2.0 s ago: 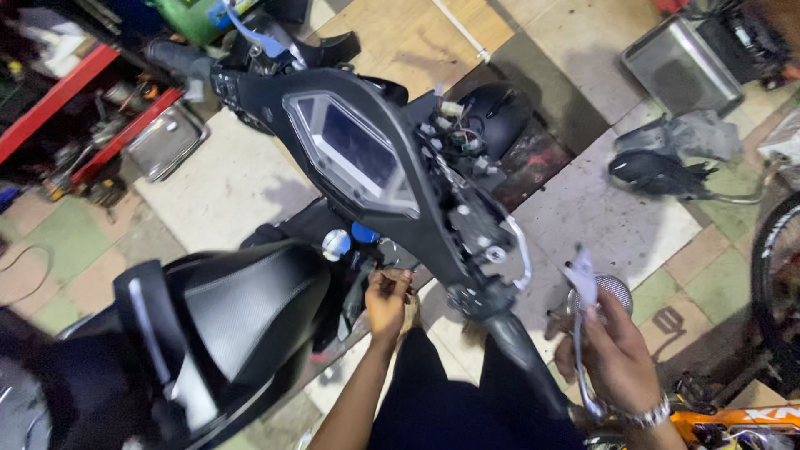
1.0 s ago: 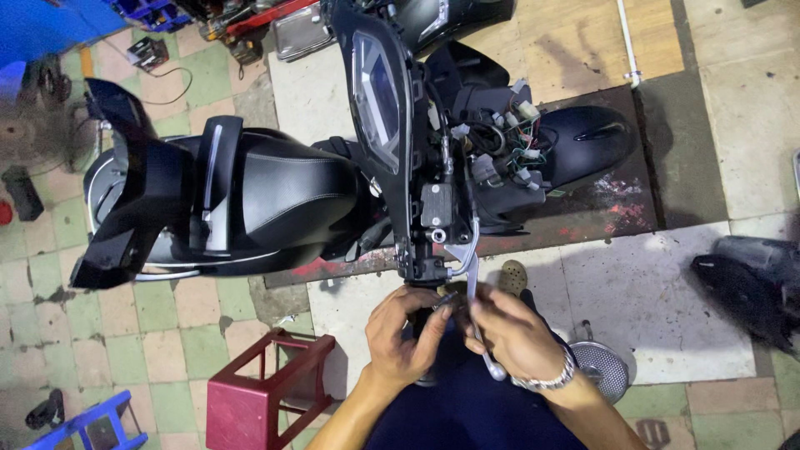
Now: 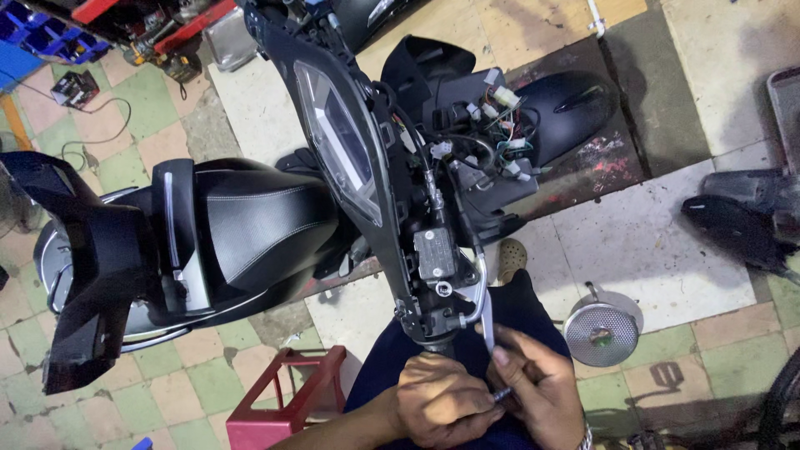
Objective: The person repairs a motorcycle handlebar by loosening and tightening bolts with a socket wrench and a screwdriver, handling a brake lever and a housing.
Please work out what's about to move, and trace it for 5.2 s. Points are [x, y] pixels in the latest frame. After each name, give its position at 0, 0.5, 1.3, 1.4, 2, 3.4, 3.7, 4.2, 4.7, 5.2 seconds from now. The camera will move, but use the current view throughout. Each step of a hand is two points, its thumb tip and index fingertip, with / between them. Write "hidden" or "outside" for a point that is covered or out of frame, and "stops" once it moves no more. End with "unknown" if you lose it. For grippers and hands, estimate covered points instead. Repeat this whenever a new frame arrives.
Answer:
silver brake lever: [488, 325] [485, 332] [471, 325] [471, 325] [467, 323] [460, 318] [460, 317] [458, 321] [460, 318] [464, 315]
small metal pivot bolt: [501, 394] [481, 364] hidden hidden hidden hidden hidden [447, 275] [446, 274] hidden
left hand: [500, 411]/[487, 403] [481, 398]/[485, 380] [461, 307]/[479, 276] [468, 306]/[478, 274] [461, 300]/[478, 277] [464, 308]/[479, 263] [467, 292]/[462, 276] [454, 302]/[462, 269] [465, 298]/[454, 277] [451, 296]/[482, 276]
right hand: [496, 359]/[487, 333] [495, 360]/[482, 333] [483, 358]/[470, 332] [483, 358]/[470, 332] [480, 356]/[466, 331] [467, 350]/[457, 325] [467, 349]/[457, 324] [469, 352]/[458, 327] [474, 348]/[457, 334] [472, 348]/[453, 331]

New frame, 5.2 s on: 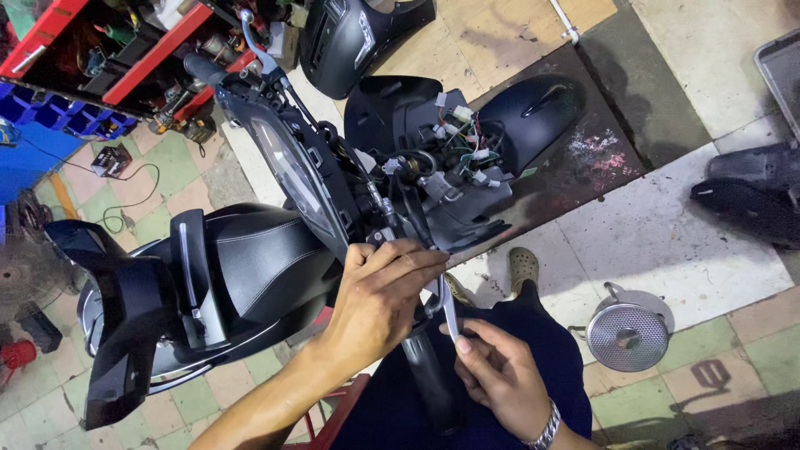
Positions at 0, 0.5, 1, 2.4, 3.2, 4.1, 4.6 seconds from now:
silver brake lever: [450, 312] [448, 303] [446, 307] [449, 293] [464, 296] [465, 261] [468, 252]
left hand: [420, 289]/[444, 265] [438, 277]/[443, 260] [422, 280]/[409, 266] [421, 255]/[430, 233] [406, 301]/[396, 294] [470, 277]/[486, 260] [475, 267]/[487, 247]
right hand: [460, 344]/[443, 330] [460, 334]/[442, 322] [456, 334]/[439, 322] [464, 319]/[451, 311] [442, 246]/[425, 239] [460, 209]/[441, 205] [451, 209]/[427, 195]

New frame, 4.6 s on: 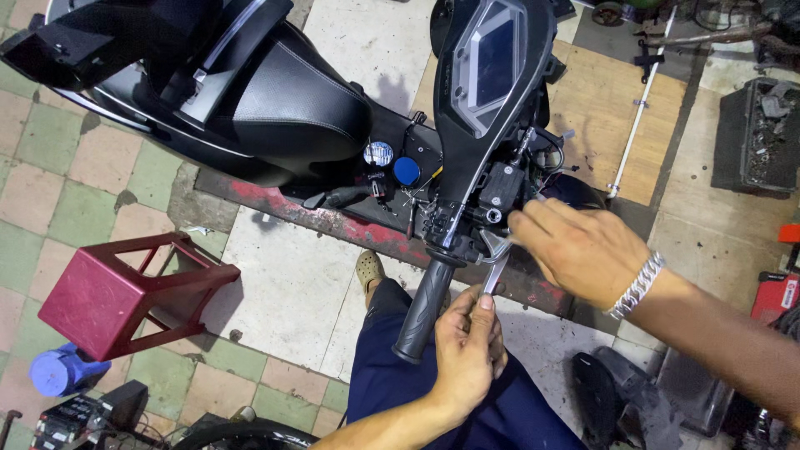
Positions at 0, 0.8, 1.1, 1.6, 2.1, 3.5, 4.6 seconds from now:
silver brake lever: [489, 284] [494, 281] [495, 278] [494, 280] [494, 278] [494, 294] [496, 302]
left hand: [486, 298]/[502, 292] [500, 298]/[514, 293] [502, 296]/[517, 290] [499, 294]/[517, 287] [501, 293]/[516, 287] [522, 314]/[520, 306] [447, 355]/[454, 335]
right hand: [526, 249]/[520, 224] [522, 238]/[531, 228] [532, 242]/[532, 224] [531, 241]/[534, 212] [523, 239]/[524, 214] [511, 232]/[534, 226] [525, 285]/[552, 280]

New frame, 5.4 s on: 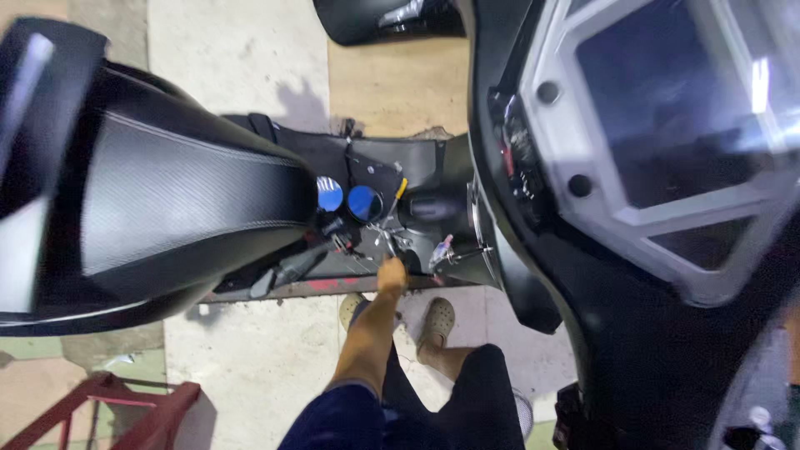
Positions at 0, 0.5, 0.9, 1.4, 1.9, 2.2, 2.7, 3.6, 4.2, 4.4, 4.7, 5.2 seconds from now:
ratchet socket wrench with red and black grip: [390, 252] [392, 414] outside [662, 276] [622, 305] [666, 303] [681, 373] [664, 310] [704, 235] [668, 293] [687, 210] [650, 215]
left hand: [416, 251]/[407, 248] outside/[390, 397] outside [659, 419]/[648, 373] [666, 363]/[635, 315] [657, 352]/[628, 322] [661, 347]/[657, 315] [662, 343]/[645, 316] [660, 351]/[638, 318] stops

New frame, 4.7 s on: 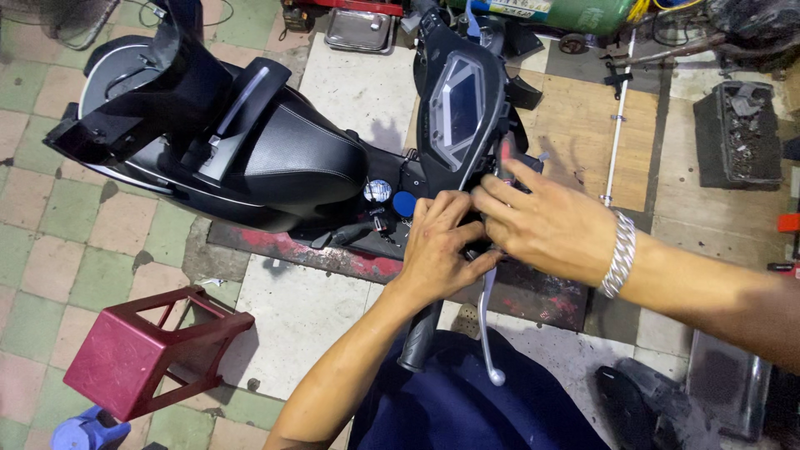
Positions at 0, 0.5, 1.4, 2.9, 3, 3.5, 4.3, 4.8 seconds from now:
ratchet socket wrench with red and black grip: [505, 181] [519, 199] [515, 232] [523, 221] [522, 193] [512, 248] [514, 249] [508, 256]
right hand: [505, 231]/[500, 215] [524, 235]/[513, 221] [517, 259]/[527, 245] [515, 246]/[518, 230] [513, 235]/[517, 221] [513, 266]/[528, 261] [511, 265]/[527, 259] [521, 277]/[530, 258]

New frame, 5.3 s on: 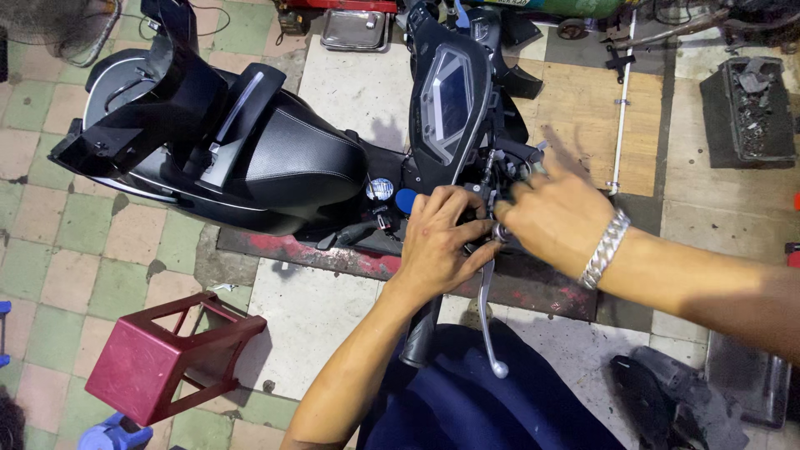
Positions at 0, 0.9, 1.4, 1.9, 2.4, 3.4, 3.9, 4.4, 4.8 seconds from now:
ratchet socket wrench with red and black grip: [518, 215] [507, 174] [508, 227] [524, 284] [508, 244] [504, 251] [509, 258] [486, 285] [523, 299]
left hand: [496, 252]/[488, 229] [494, 251]/[484, 228] [495, 249]/[487, 225] [491, 251]/[487, 226] [493, 252]/[488, 224] [482, 250]/[477, 231] [481, 250]/[473, 233] [475, 257]/[470, 246] [374, 264]/[371, 249]
right hand: [512, 232]/[514, 216] [502, 223]/[501, 210] [511, 249]/[525, 231] [511, 262]/[529, 251] [507, 265]/[518, 250] [489, 257]/[489, 243] [476, 254]/[481, 233] [460, 271]/[456, 272] [534, 276]/[507, 273]

